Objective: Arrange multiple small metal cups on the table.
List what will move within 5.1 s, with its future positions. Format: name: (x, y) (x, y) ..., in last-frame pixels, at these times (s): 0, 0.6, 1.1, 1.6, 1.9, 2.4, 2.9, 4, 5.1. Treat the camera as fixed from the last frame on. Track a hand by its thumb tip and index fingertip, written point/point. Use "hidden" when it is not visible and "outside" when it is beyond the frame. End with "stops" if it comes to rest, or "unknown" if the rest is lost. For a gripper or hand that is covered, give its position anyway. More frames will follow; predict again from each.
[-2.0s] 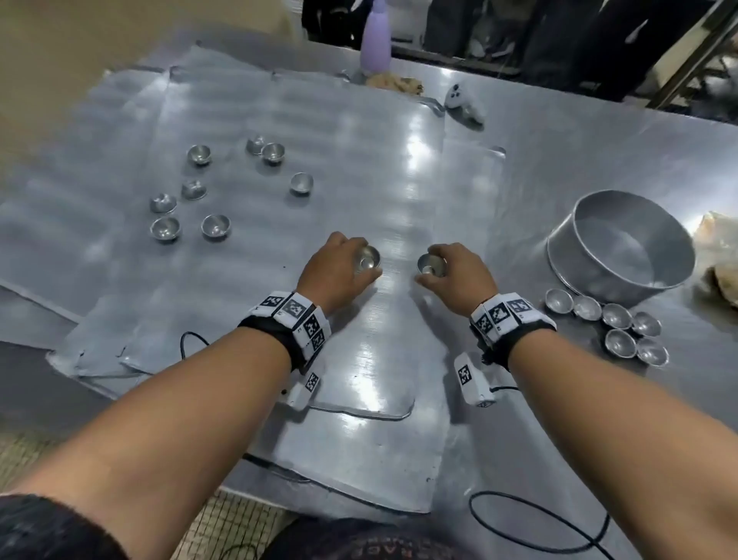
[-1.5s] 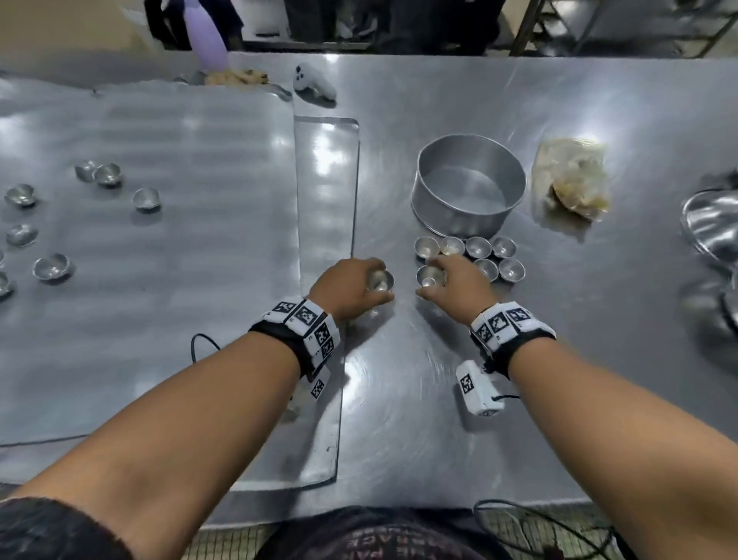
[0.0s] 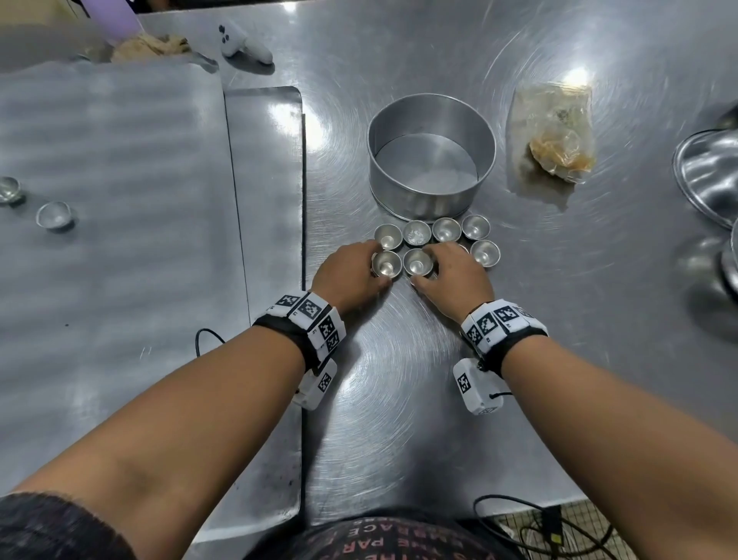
small metal cup: outside outside outside outside outside outside outside (342, 299) (467, 295)
small metal cup: outside outside outside outside outside outside outside (406, 308) (505, 292)
left hand: (393, 274)/(387, 265) (398, 273)/(390, 264) (393, 271)/(378, 245) (218, 278)/(206, 262) (58, 319)/(52, 310) outside outside (353, 326)/(347, 289) (482, 306)/(466, 294)
right hand: (414, 273)/(421, 255) (418, 268)/(424, 253) (415, 257)/(424, 241) (239, 256)/(253, 236) (101, 289)/(120, 271) outside outside (399, 324)/(404, 294) (496, 308)/(497, 278)

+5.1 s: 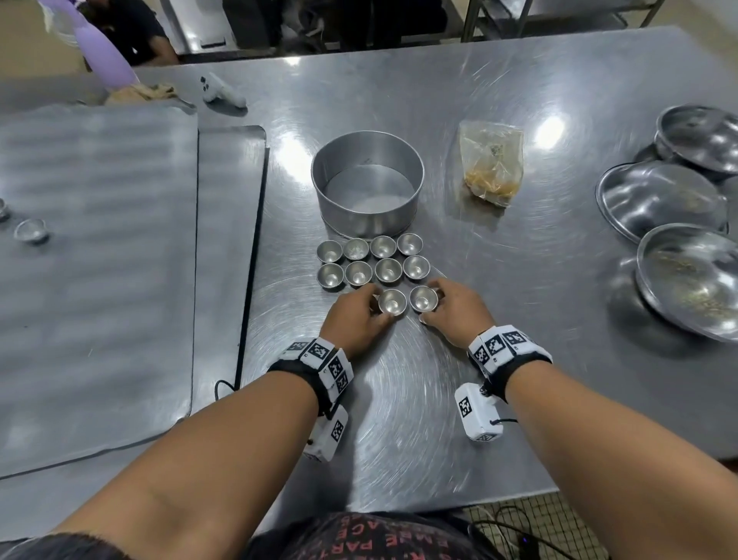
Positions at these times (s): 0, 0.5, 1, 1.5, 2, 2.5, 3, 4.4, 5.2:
small metal cup: outside outside outside outside outside outside outside outside (26, 321)
small metal cup: (30, 231) (30, 231) (30, 231) (30, 231) (30, 231) (30, 231) (30, 231) (17, 283) (106, 305)
left hand: (400, 311)/(389, 301) (404, 302)/(392, 294) (403, 303)/(393, 290) (401, 302)/(394, 288) (343, 295)/(334, 283) (30, 317)/(34, 319) outside outside (43, 343)/(39, 312)
right hand: (423, 317)/(427, 289) (419, 311)/(427, 287) (418, 309)/(425, 284) (419, 309)/(426, 283) (378, 268)/(389, 266) (109, 284)/(133, 277) outside/(19, 249) (11, 298)/(28, 271) (88, 325)/(111, 290)

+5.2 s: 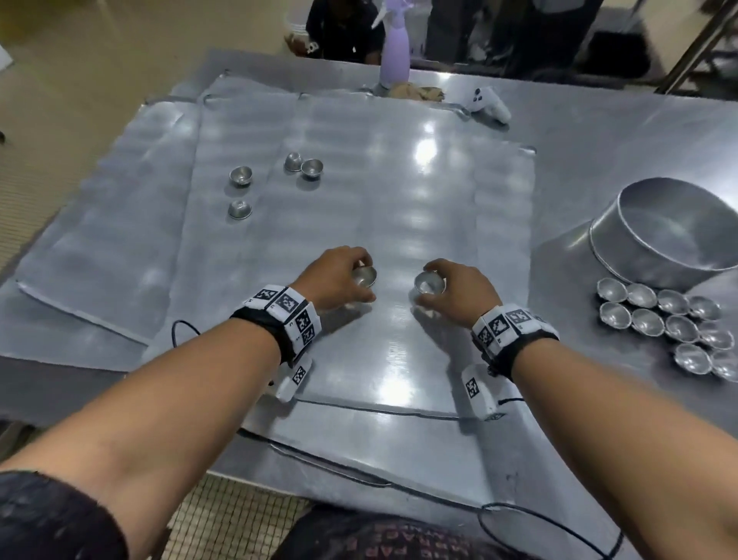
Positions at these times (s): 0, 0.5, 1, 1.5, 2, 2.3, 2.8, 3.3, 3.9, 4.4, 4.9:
small metal cup: (364, 276) (562, 339) (609, 373) (625, 355) (638, 351) (627, 347) (622, 345) stops
small metal cup: (429, 283) (621, 350) (653, 379) (642, 356) (652, 355) (657, 354) stops
left hand: (375, 299)/(369, 270) (573, 368)/(558, 334) (618, 395)/(605, 353) (635, 371)/(617, 360) (650, 363)/(637, 354) (634, 359)/(624, 342) (627, 355)/(617, 332) (639, 352)/(618, 322) (438, 281)/(420, 261) (248, 218)/(244, 208) (247, 215)/(247, 202)
right hand: (414, 296)/(425, 269) (603, 367)/(618, 340) (648, 400)/(648, 360) (645, 373)/(644, 343) (649, 365)/(654, 338) (659, 365)/(659, 339) (660, 364)/(659, 341) (679, 345)/(681, 329) (472, 270)/(480, 248) (331, 211)/(345, 197) (304, 179)/(316, 155)

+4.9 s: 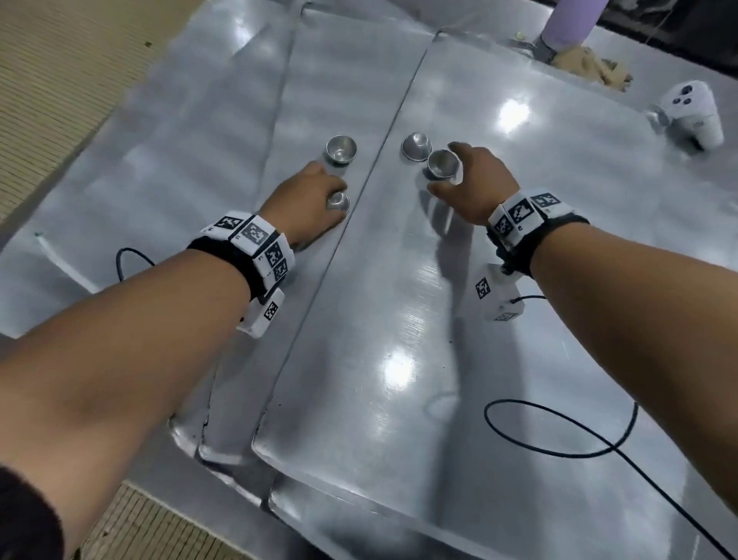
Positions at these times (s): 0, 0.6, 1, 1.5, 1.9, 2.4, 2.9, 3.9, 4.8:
small metal cup: (337, 201) (322, 200) (316, 219) (451, 262) (692, 411) outside outside outside hidden
small metal cup: (443, 164) (437, 185) (437, 236) (540, 315) outside outside outside outside hidden
left hand: (342, 213)/(342, 190) (334, 213)/(318, 201) (328, 239)/(314, 206) (468, 301)/(459, 259) outside/(691, 406) outside outside outside outside
right hand: (432, 182)/(453, 146) (424, 194)/(437, 175) (426, 246)/(437, 227) (518, 328)/(533, 309) outside outside outside outside outside

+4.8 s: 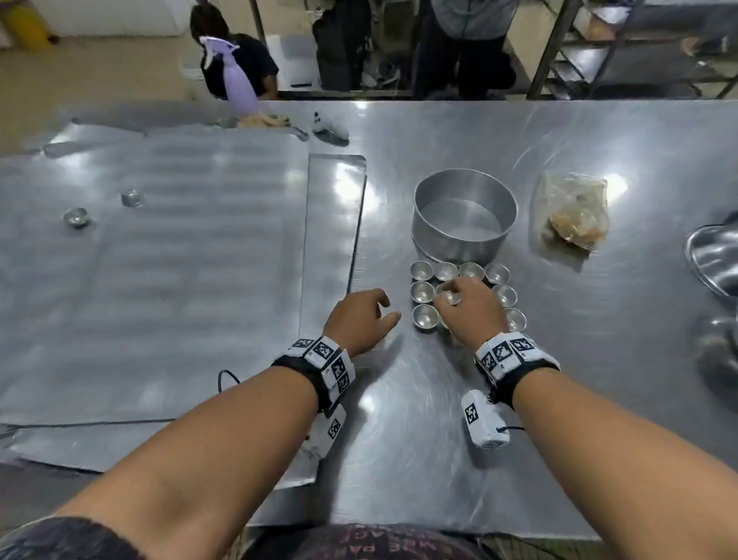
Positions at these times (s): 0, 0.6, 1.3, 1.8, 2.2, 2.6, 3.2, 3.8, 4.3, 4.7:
small metal cup: (76, 217) (76, 217) (77, 216) (80, 214) (69, 226) (156, 252) (369, 324) (425, 348) (434, 345) (431, 345)
small metal cup: (131, 199) (131, 199) (131, 199) (137, 197) (142, 224) (211, 262) (410, 339) (457, 353) (459, 347) (459, 348)
left hand: (399, 311)/(388, 305) (118, 263)/(113, 259) (85, 222)/(72, 202) (88, 217)/(79, 210) (80, 231)/(70, 222) (161, 259)/(159, 251) (375, 337)/(374, 324) (430, 364)/(432, 335) (447, 354)/(438, 343) (442, 356)/(431, 338)
right hand: (437, 295)/(441, 295) (179, 245)/(194, 240) (127, 202)/(132, 179) (134, 205)/(137, 190) (134, 237)/(141, 221) (193, 275)/(209, 263) (389, 351)/(405, 328) (449, 365)/(458, 340) (455, 359)/(462, 337) (455, 357)/(463, 336)

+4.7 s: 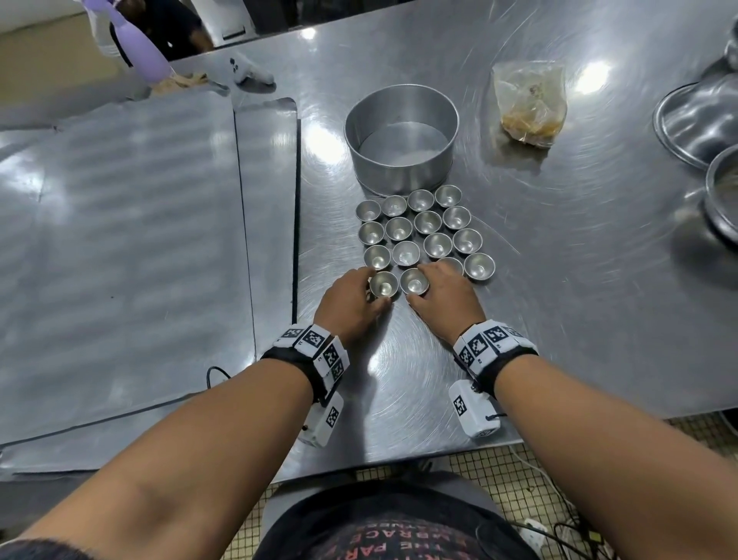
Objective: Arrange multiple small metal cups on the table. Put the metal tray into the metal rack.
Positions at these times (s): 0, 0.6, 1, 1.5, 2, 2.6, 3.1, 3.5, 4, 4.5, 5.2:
flat metal tray: (125, 252) (125, 252) (125, 252) (125, 252) (125, 252) (125, 252) (125, 252) (125, 252) (125, 252) (150, 255) (188, 258)
left hand: (395, 294)/(384, 279) (387, 293)/(380, 276) (389, 294)/(379, 275) (393, 289)/(382, 277) (386, 290)/(381, 275) (372, 286)/(361, 267) (212, 302)/(203, 296) (73, 339)/(55, 325) (37, 296)/(23, 290) (56, 283)/(47, 281) (95, 272)/(83, 262)
right hand: (410, 292)/(417, 268) (411, 289)/(414, 271) (412, 288)/(415, 273) (413, 288)/(416, 268) (411, 290)/(415, 268) (400, 265)/(408, 254) (266, 271)/(282, 253) (211, 289)/(242, 266) (222, 248)/(244, 251) (213, 241)/(256, 225) (269, 258)/(297, 244)

